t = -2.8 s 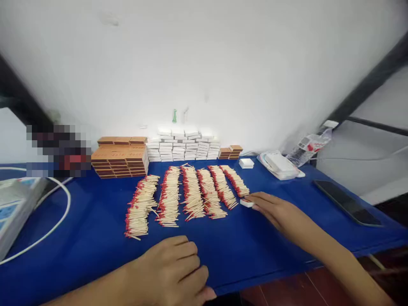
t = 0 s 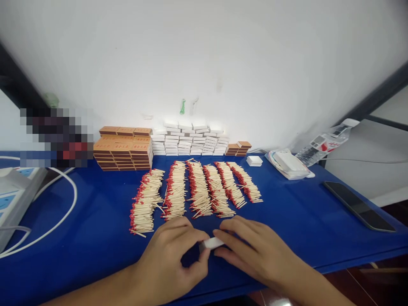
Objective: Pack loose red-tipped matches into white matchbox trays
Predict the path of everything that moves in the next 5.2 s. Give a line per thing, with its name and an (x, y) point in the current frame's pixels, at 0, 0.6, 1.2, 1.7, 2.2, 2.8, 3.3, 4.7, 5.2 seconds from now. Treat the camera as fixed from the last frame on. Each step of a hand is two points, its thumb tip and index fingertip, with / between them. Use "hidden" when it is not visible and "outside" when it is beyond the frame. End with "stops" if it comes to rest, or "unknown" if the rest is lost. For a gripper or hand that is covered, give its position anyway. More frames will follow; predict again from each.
white matchbox tray: (213, 243) (224, 260) (223, 260) (224, 260) (209, 214) (149, 118) (179, 112) (182, 122) (182, 122)
left hand: (205, 245)/(213, 244) (211, 264)/(223, 262) (211, 263)/(221, 260) (211, 263)/(221, 260) (193, 228)/(205, 221) (143, 122)/(143, 123) (171, 112)/(173, 114) (163, 194)/(171, 187) (166, 196)/(172, 190)
right hand: (223, 246)/(216, 235) (249, 186)/(250, 186) (251, 184)/(254, 189) (259, 181)/(259, 184) (255, 175)/(252, 174) (232, 163)/(230, 166) (231, 169)/(229, 174) (239, 142)/(250, 143) (238, 146)/(248, 146)

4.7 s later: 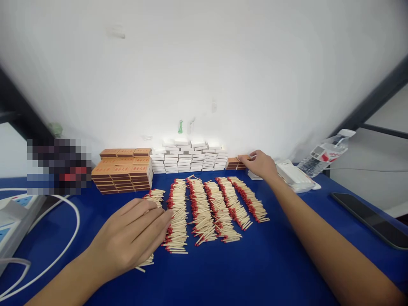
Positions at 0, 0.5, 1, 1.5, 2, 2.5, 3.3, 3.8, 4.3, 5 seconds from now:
orange matchbox sleeve: (244, 157) (246, 158) (246, 158) (246, 159) (247, 158) (285, 191) (212, 199) (178, 210) (176, 213) (195, 195)
white matchbox tray: hidden hidden hidden hidden hidden hidden hidden (172, 214) (168, 218) (175, 205)
orange matchbox sleeve: hidden hidden (246, 163) (246, 163) (248, 162) (283, 194) (284, 202) stops
orange matchbox: hidden hidden hidden hidden (248, 166) (280, 197) (277, 205) stops
left hand: (164, 222)/(172, 214) (167, 223)/(173, 218) (167, 226)/(174, 220) (168, 228)/(175, 222) (170, 227)/(176, 223) (170, 232)/(176, 230) (180, 231)/(180, 207) (173, 221)/(173, 206) (175, 219)/(173, 204) (174, 214)/(170, 197)
right hand: (239, 156)/(250, 156) (239, 161)/(249, 160) (238, 163)/(250, 160) (238, 166)/(251, 161) (240, 162)/(252, 162) (274, 196)/(285, 197) (205, 205)/(215, 182) (168, 229)/(180, 195) (182, 209)/(182, 196) (203, 186)/(204, 182)

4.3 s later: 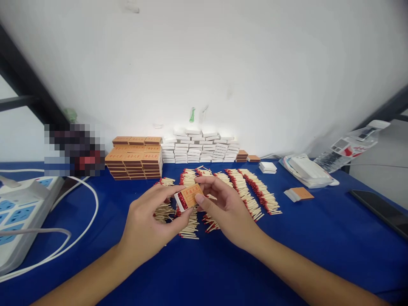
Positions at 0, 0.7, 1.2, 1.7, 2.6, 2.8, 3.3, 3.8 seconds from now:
orange matchbox sleeve: (192, 196) (209, 181) (255, 154) (279, 160) (194, 157) (152, 145) stops
white matchbox tray: (181, 202) (187, 191) (189, 193) (193, 196) (215, 241) (217, 247) (205, 228) (185, 186)
left hand: (188, 204)/(187, 188) (186, 199)/(182, 183) (188, 203)/(184, 186) (191, 206)/(187, 188) (211, 253)/(215, 227) (213, 260)/(216, 232) (201, 238)/(204, 216) (186, 197)/(183, 183)
right hand: (196, 194)/(194, 182) (216, 173)/(215, 170) (258, 153)/(259, 152) (280, 154)/(283, 157) (196, 164)/(198, 160) (156, 150)/(160, 148) (152, 148)/(158, 148) (197, 185)/(194, 182)

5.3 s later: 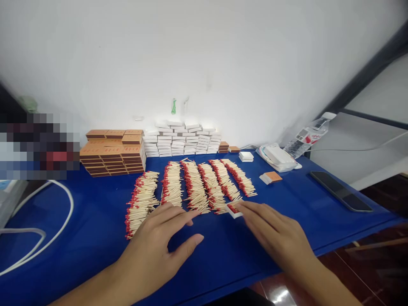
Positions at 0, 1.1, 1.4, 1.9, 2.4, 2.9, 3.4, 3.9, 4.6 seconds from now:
white matchbox tray: (235, 209) (237, 197) (242, 196) (255, 229) (249, 221) (253, 222) (253, 223) (199, 230) (213, 136)
left hand: (199, 235)/(204, 215) (198, 240)/(207, 232) (199, 242)/(206, 239) (199, 243)/(207, 242) (199, 244)/(207, 244) (201, 246)/(207, 246) (200, 246)/(208, 244) (192, 228)/(196, 226) (180, 233)/(192, 228)
right hand: (251, 221)/(235, 209) (243, 203)/(233, 190) (247, 203)/(239, 190) (258, 239)/(247, 218) (248, 228)/(241, 212) (251, 228)/(245, 215) (251, 228)/(244, 217) (202, 230)/(194, 229) (220, 142)/(218, 145)

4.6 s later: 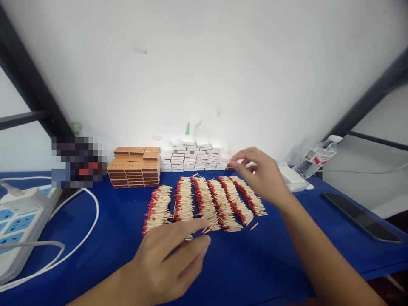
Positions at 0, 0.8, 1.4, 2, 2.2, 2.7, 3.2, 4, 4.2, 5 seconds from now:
orange matchbox sleeve: (283, 196) (283, 196) (281, 195) (205, 198) (195, 203) (194, 200) (192, 198) (232, 167) (237, 164) (149, 162)
white matchbox tray: hidden hidden hidden hidden hidden hidden (178, 206) (188, 211) (191, 213) (203, 257)
left hand: (197, 245)/(208, 240) (202, 263)/(215, 260) (205, 259)/(215, 256) (196, 221)/(191, 196) (191, 216)/(190, 198) (193, 213)/(189, 196) (190, 210)/(186, 195) (193, 218)/(189, 202) (196, 222)/(193, 206) (208, 267)/(210, 247)
right hand: (231, 162)/(230, 164) (251, 154)/(251, 156) (278, 194)/(281, 194) (194, 216)/(203, 198) (185, 220)/(194, 203) (197, 211)/(193, 194) (197, 204)/(196, 205) (236, 161)/(239, 170) (243, 158)/(247, 171) (148, 159)/(157, 167)

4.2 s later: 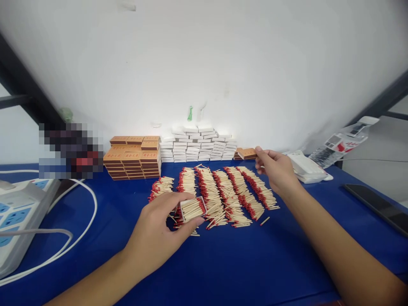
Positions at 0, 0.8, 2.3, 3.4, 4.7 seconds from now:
orange matchbox sleeve: (247, 153) (145, 152) (142, 155) (146, 153) (149, 151)
white matchbox tray: (193, 208) (207, 255) (205, 245) (204, 241) (217, 229)
left hand: (200, 218)/(195, 200) (213, 267)/(215, 245) (210, 256)/(210, 235) (208, 250)/(209, 231) (224, 246)/(216, 210)
right hand: (253, 146)/(256, 160) (145, 148)/(155, 158) (134, 163)/(133, 148) (142, 165)/(139, 147) (216, 214)/(202, 212)

